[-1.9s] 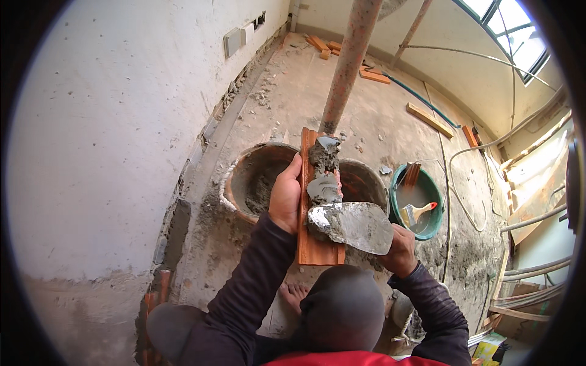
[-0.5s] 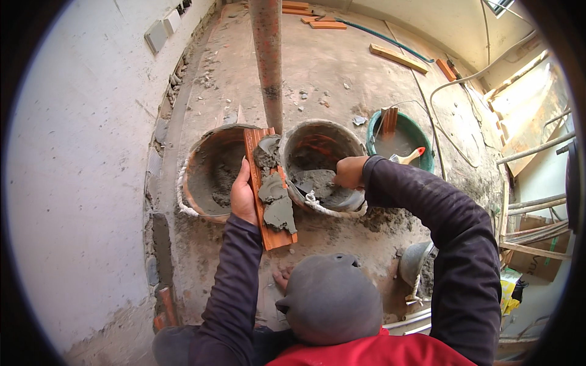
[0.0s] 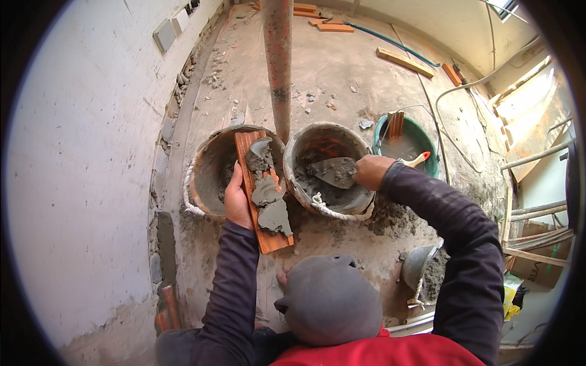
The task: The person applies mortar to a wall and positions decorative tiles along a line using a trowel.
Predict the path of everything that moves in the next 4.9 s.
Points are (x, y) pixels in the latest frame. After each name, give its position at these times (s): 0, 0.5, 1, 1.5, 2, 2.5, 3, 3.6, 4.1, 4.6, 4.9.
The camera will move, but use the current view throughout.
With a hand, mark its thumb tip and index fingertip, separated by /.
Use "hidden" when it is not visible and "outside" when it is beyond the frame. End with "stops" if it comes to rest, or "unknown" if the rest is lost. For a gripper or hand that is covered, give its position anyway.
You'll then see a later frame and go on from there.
orange terracotta tile: (264, 191) (265, 188) (259, 178) (253, 180) (240, 190) (249, 191) (260, 193) (257, 190) (213, 145) (161, 205) (215, 214)
metal trowel with wooden handle: (336, 171) (326, 178) (335, 173) (331, 205) (348, 114) (343, 134) (324, 115) (300, 118) (344, 132) (254, 145) (252, 153)
left hand: (230, 162)/(257, 155) (230, 156)/(259, 148) (214, 149)/(247, 138) (217, 145)/(246, 142) (212, 156)/(243, 138) (215, 142)/(268, 140) (238, 151)/(257, 123) (224, 142)/(249, 128) (182, 145)/(200, 115) (118, 194)/(123, 168) (184, 203)/(192, 188)
right hand: (357, 175)/(366, 177) (348, 178)/(364, 189) (371, 224)/(373, 209) (359, 217)/(355, 208) (375, 174)/(381, 164) (381, 169)/(389, 166) (349, 160)/(358, 148) (370, 154)/(371, 176) (379, 167)/(387, 169) (279, 135)/(287, 127) (268, 144)/(272, 141)

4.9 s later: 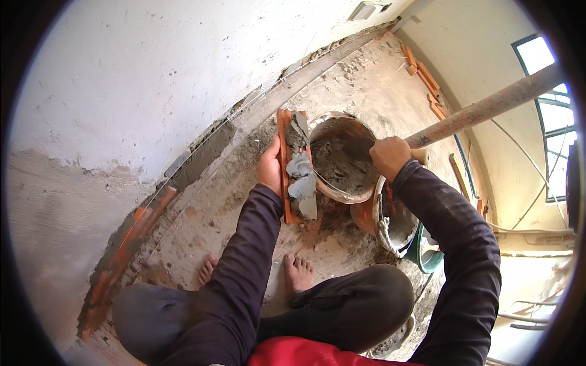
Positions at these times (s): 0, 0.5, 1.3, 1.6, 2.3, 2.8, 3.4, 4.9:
orange terracotta tile: (297, 167) (297, 166) (250, 172) (159, 270) (181, 350) (175, 340) (165, 326) (178, 278)
metal trowel with wooden handle: (361, 151) (355, 162) (357, 145) (290, 165) (226, 179) (208, 153) (207, 146) (364, 141)
left hand: (282, 135)/(293, 130) (285, 137)/(299, 137) (238, 139)/(255, 144) (142, 249)/(148, 235) (223, 284)/(213, 272) (224, 290)/(217, 282) (165, 311)/(163, 303) (162, 262)/(174, 262)
right hand: (379, 156)/(381, 157) (380, 171)/(383, 171) (386, 177)/(387, 174) (336, 181)/(343, 171) (248, 158)/(252, 150) (242, 154)/(243, 147) (231, 154)/(233, 146) (400, 153)/(406, 148)

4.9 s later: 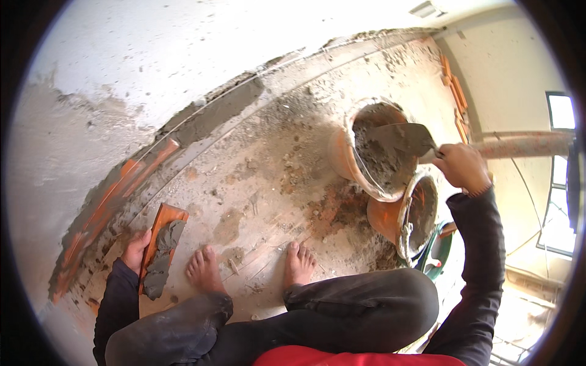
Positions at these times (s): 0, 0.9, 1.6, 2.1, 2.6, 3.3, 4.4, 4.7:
orange terracotta tile: (163, 251) (180, 238) (171, 240) (134, 259) (158, 239) (169, 235) (171, 233) (155, 237)
metal trowel with wooden handle: (407, 140) (391, 173) (301, 148) (246, 154) (342, 128) (396, 158) (377, 151) (279, 156)
left hand: (147, 229)/(160, 230) (170, 214)/(184, 218) (157, 224)/(177, 229) (128, 258)/(143, 261) (215, 255)/(205, 254) (210, 255)/(207, 253) (156, 219)/(177, 225) (139, 227)/(161, 232)
right hand: (441, 163)/(447, 160) (417, 189)/(423, 184) (294, 219)/(289, 200) (195, 168)/(204, 169) (320, 206)/(321, 200) (411, 175)/(413, 175) (385, 213)/(375, 205) (250, 213)/(254, 198)

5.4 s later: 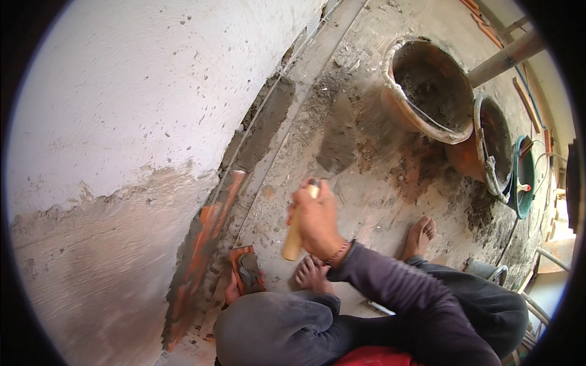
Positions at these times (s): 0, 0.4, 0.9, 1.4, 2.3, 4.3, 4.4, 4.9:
orange terracotta tile: (247, 272) (258, 258) (259, 255) (265, 260) (263, 250) (317, 189) (325, 186) (324, 182)
metal trowel with wooden handle: (336, 146) (428, 58) (447, 90) (447, 107) (445, 109) (490, 93) (475, 120) (464, 184)
left hand: (270, 268)/(269, 265) (316, 256)/(308, 259) (312, 257)/(307, 257) (313, 256)/(309, 256) (295, 254)/(292, 251) (283, 170)/(311, 159) (291, 166)/(318, 156) (288, 168)/(309, 156)
right hand: (292, 192)/(300, 187) (477, 137)/(476, 128) (467, 95)/(472, 96) (479, 110)/(477, 105) (472, 166)/(472, 168) (539, 145)/(537, 134) (504, 175)/(504, 169) (457, 218)/(463, 214)

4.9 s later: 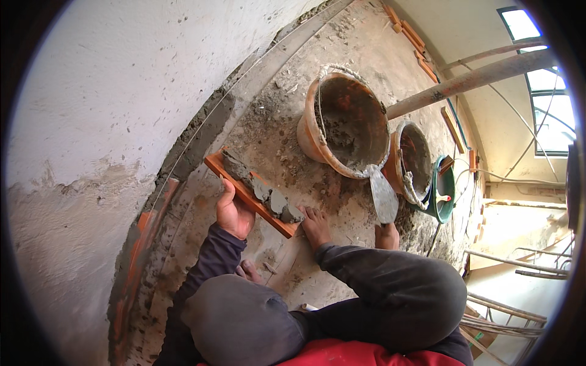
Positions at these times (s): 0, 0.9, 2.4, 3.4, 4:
orange terracotta tile: (255, 193) (248, 198) (218, 141) (209, 137) (206, 135)
metal trowel with wooden handle: (384, 197) (317, 173) (297, 120) (284, 129) (275, 133)
left hand: (222, 178)/(241, 168) (217, 184)/(236, 168) (203, 155)/(199, 154) (192, 158)/(197, 152) (184, 157)/(198, 154)
right hand: (378, 226)/(384, 222) (336, 204)/(344, 203) (301, 159)/(305, 170) (295, 168)/(297, 173) (294, 172)/(299, 170)

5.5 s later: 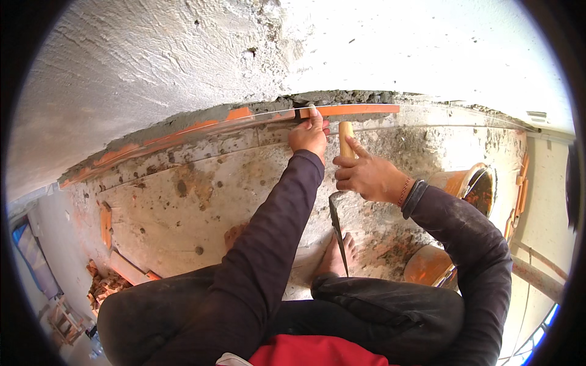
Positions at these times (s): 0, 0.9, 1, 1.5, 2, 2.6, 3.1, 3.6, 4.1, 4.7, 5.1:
metal trowel with wooden handle: (336, 218) (338, 216) (337, 207) (341, 207) (348, 210) (350, 209) (351, 211) (346, 212) (347, 213) (344, 220) (338, 208)
left hand: (315, 105)/(324, 120) (311, 105)/(318, 113) (309, 106)/(317, 112) (306, 106)/(315, 113) (306, 108)/(317, 113) (308, 107)/(319, 113) (307, 106)/(320, 112) (305, 106)/(316, 114) (308, 103)/(317, 113) (306, 103)/(314, 113) (305, 104)/(312, 114)
right hand: (353, 183)/(343, 186) (352, 183)/(343, 186) (354, 177)/(345, 180) (358, 176)/(347, 179) (363, 178)/(352, 179) (364, 173)/(353, 175) (360, 177)/(352, 179) (355, 180)/(348, 179) (356, 180)/(347, 179) (353, 186)/(345, 185) (350, 179)/(341, 178)

